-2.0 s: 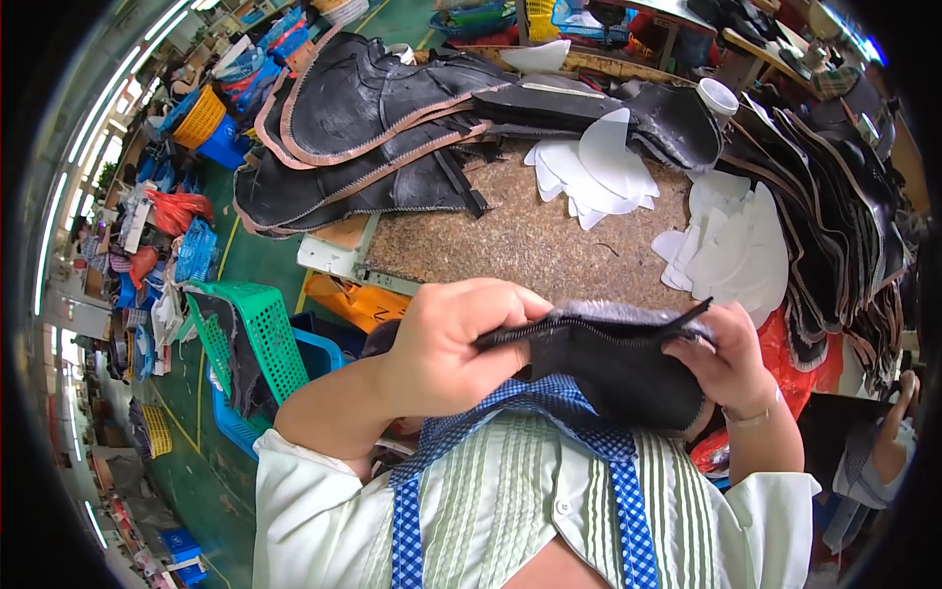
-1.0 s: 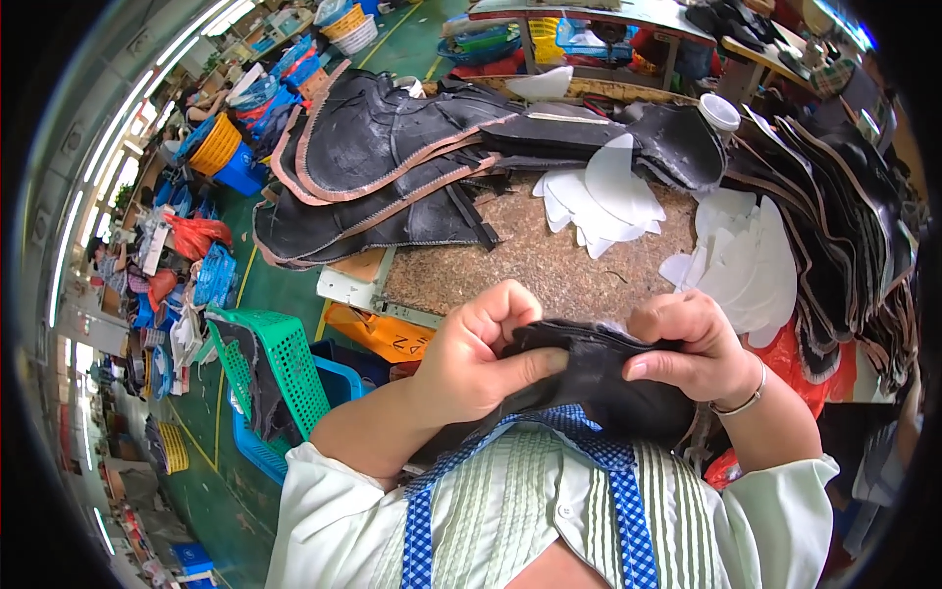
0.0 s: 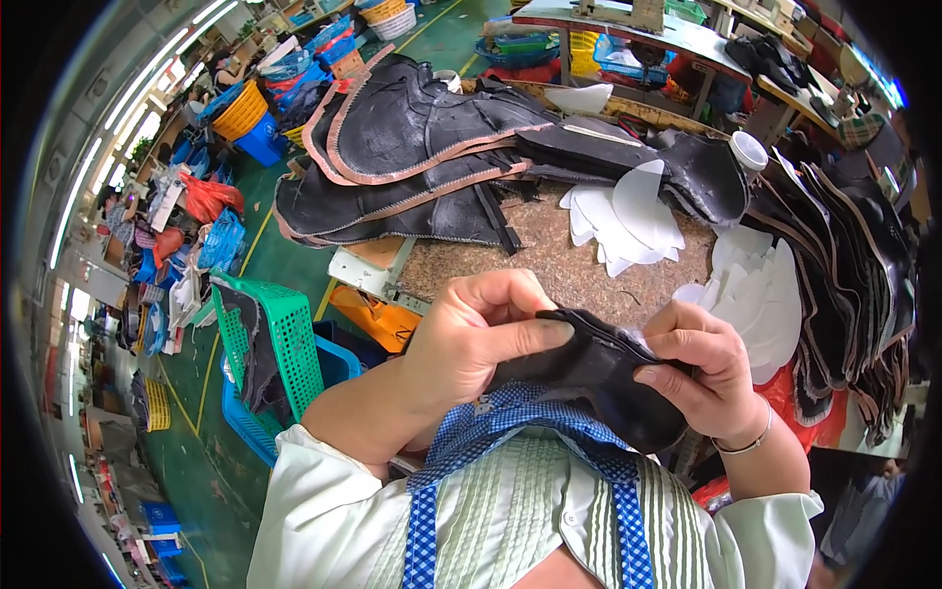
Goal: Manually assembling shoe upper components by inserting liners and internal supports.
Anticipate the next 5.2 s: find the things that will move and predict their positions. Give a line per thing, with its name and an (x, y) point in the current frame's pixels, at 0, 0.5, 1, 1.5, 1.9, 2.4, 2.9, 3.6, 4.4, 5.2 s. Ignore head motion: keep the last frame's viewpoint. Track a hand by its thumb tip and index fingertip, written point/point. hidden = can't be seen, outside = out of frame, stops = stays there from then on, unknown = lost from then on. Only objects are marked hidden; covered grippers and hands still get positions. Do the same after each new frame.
black leather shoe upper with pink edging: (603, 375) (634, 380) (622, 360) (518, 416) (519, 412) (563, 476) (883, 221) (855, 225) stops
black leather shoe upper with pink edging: (412, 118) (412, 118) (412, 118) (412, 118) (412, 118) (412, 118) (412, 118) (412, 118) (470, 56) (594, 274)
white half-moon toe support: (643, 206) (643, 206) (643, 206) (643, 206) (643, 206) (643, 206) (643, 206) (643, 206) (643, 206) (711, 144)
left hand: (558, 339)/(544, 323) (572, 309)/(571, 286) (539, 316)/(517, 302) (565, 354)/(527, 315) (538, 347)/(517, 300) (553, 385)/(553, 361) (454, 194)/(444, 192) (483, 250)/(474, 242) (438, 105)/(434, 106) (606, 341)/(608, 304)
right hand: (634, 377)/(647, 366) (618, 350)/(622, 322) (627, 292)/(612, 271) (633, 341)/(621, 298) (634, 308)/(627, 279) (607, 392)/(626, 351) unknown

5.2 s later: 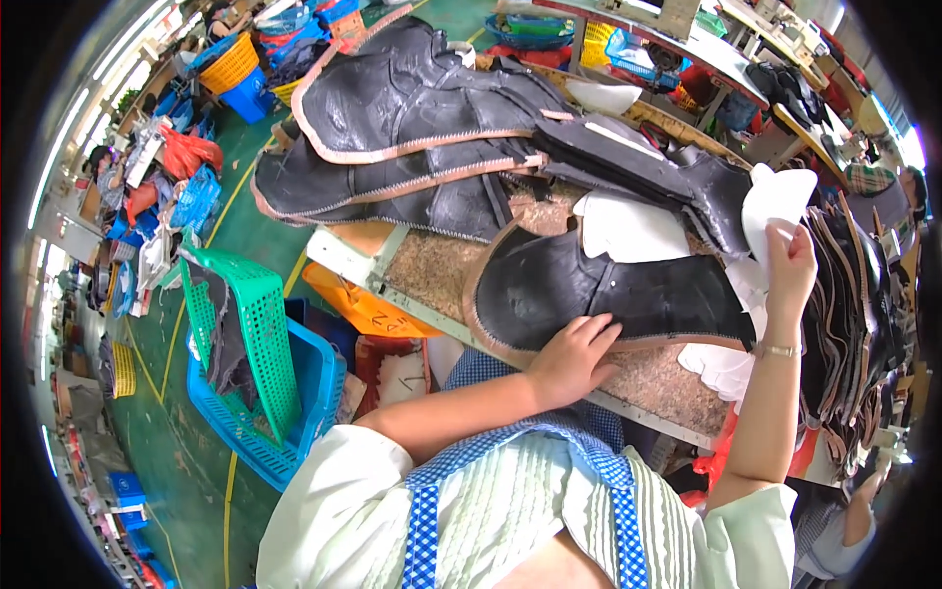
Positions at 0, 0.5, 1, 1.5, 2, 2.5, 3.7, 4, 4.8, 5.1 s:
black leather shoe upper with pink edging: (603, 292) (613, 296) (613, 296) (606, 299) (613, 304) (561, 288) (553, 322) (545, 324) stops
white half-moon toe support: (776, 206) (512, 304) (512, 314) (506, 309) (504, 323) (440, 253) (439, 319) (448, 330) stops
white notched heel support: hidden hidden hidden hidden hidden (782, 313) (787, 390) (634, 390) (602, 351) (612, 351)
left hand: (608, 364)/(616, 327) (502, 294)/(487, 280) (501, 300)/(485, 283) (498, 297)/(479, 258) (477, 299)/(470, 272) (548, 362)/(574, 318) (594, 385)/(619, 332) (587, 374)/(606, 335) (576, 353)/(563, 333) (584, 385)/(599, 350)
right hand: (767, 231)/(770, 226) (543, 319)/(549, 299) (534, 331)/(535, 321) (522, 374)/(513, 342) (523, 409)/(519, 385) (749, 338)/(767, 307) (810, 406)/(819, 396) (677, 378)/(666, 363) (636, 359)/(637, 346) (636, 344)/(634, 339)

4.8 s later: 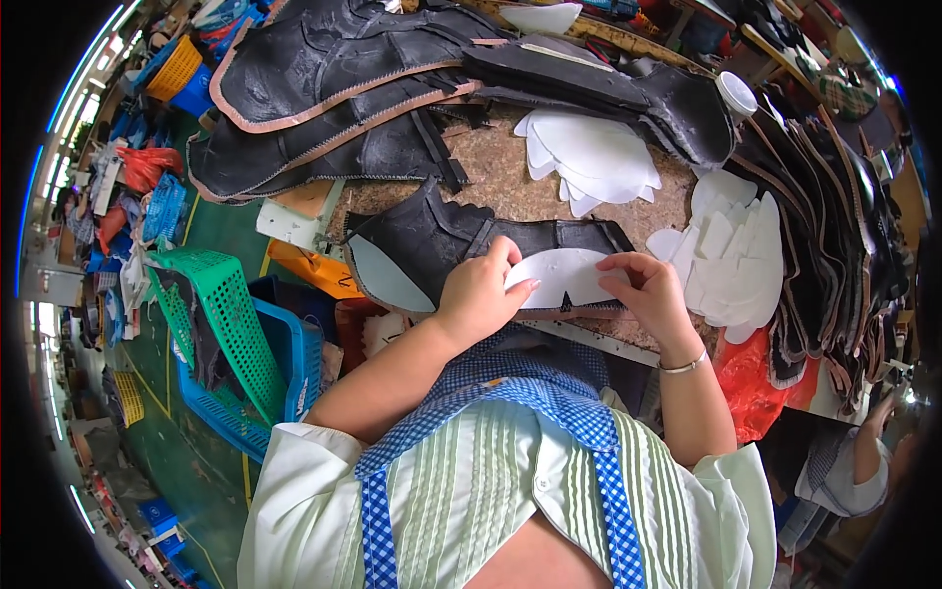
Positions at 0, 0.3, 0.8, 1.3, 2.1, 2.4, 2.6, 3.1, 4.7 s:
black leather shoe upper with pink edging: (464, 247) (464, 247) (470, 252) (472, 261) (481, 267) (486, 263) (458, 250) (459, 210) (602, 266)
white half-moon toe support: (386, 277) (386, 277) (392, 289) (396, 297) (391, 284) (388, 280) (398, 295) hidden hidden
white notched heel support: (562, 277) (573, 275) (577, 273) (563, 283) (577, 307) (584, 303) hidden hidden hidden
left hand: (534, 282)/(517, 262) (548, 317)/(557, 276) (567, 282)/(561, 261) (550, 296)/(554, 288) (542, 326)/(545, 318) (547, 321)/(556, 309) (558, 299)/(558, 278) (372, 162)/(410, 136) (560, 91)/(553, 64)
right hand: (604, 283)/(604, 269) (603, 267)/(600, 261) (593, 278)/(597, 275) (585, 298)/(585, 291) (602, 255)/(603, 244) (637, 272)/(623, 260) (703, 245)/(677, 229) (598, 291)/(607, 228) (680, 239)/(683, 242)

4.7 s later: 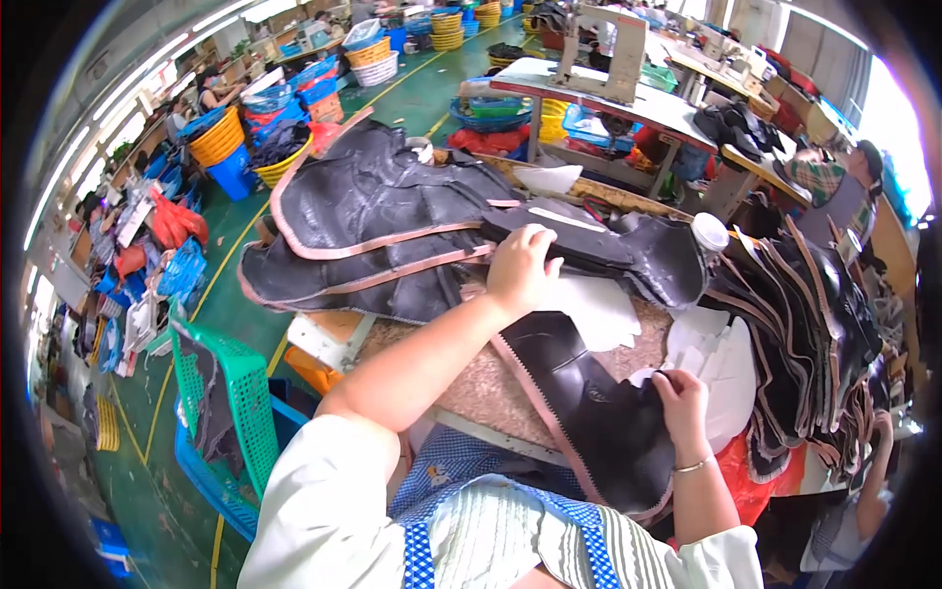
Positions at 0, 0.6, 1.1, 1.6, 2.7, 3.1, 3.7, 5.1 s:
black leather shoe upper with pink edging: (589, 405) (586, 409) (575, 406) (573, 428) (506, 484) (516, 488) (519, 457) (567, 447)
dark fabric shoe liner with white strip: (601, 241) (645, 239) (505, 263) (492, 279) (612, 379) (614, 362) (617, 375) (583, 376)
left hand: (557, 262)/(554, 238) (580, 212)/(581, 205) (503, 312)/(491, 293) (428, 282)/(414, 268) (523, 461)/(523, 416) (524, 460)/(528, 430) (494, 420)/(487, 400) (527, 419)/(539, 385)
right hand: (655, 376)/(658, 378) (635, 318)/(640, 288) (576, 384)/(601, 360) (567, 402)/(570, 391) (553, 455)/(582, 440) (553, 457)/(574, 435) (576, 443)/(592, 431) (615, 410)/(595, 378)

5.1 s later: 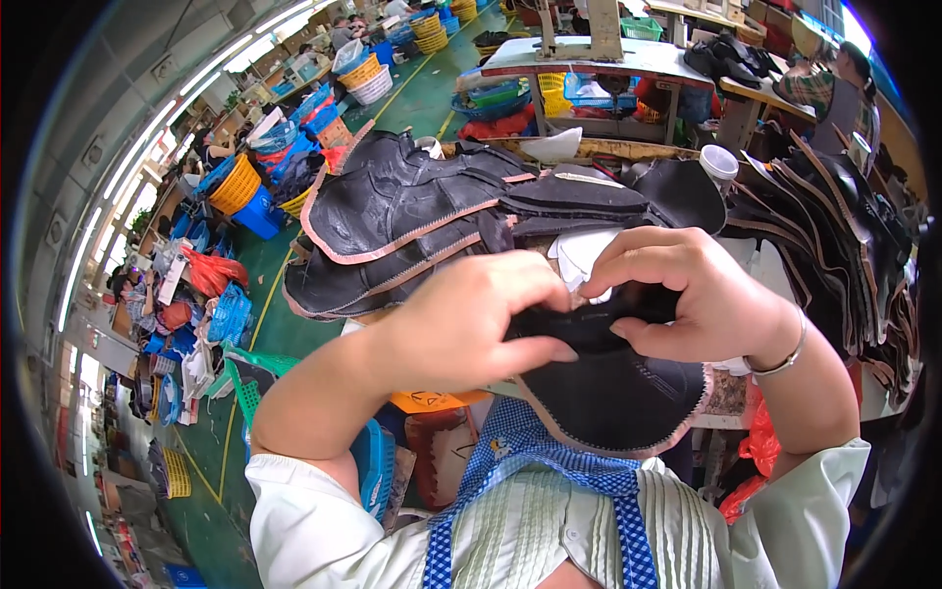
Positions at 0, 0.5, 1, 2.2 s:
black leather shoe upper with pink edging: (603, 380) (617, 401) (588, 401) (570, 389)
dark fabric shoe liner with white strip: (603, 306) (587, 362) (618, 345) (601, 310)
left hand: (550, 348)/(554, 313) (567, 448)/(559, 398) (537, 385)/(537, 375) (552, 356)/(535, 341)
right hand: (629, 323)/(600, 292) (628, 332)/(627, 326) (636, 342)/(631, 305) (626, 328)/(644, 312)

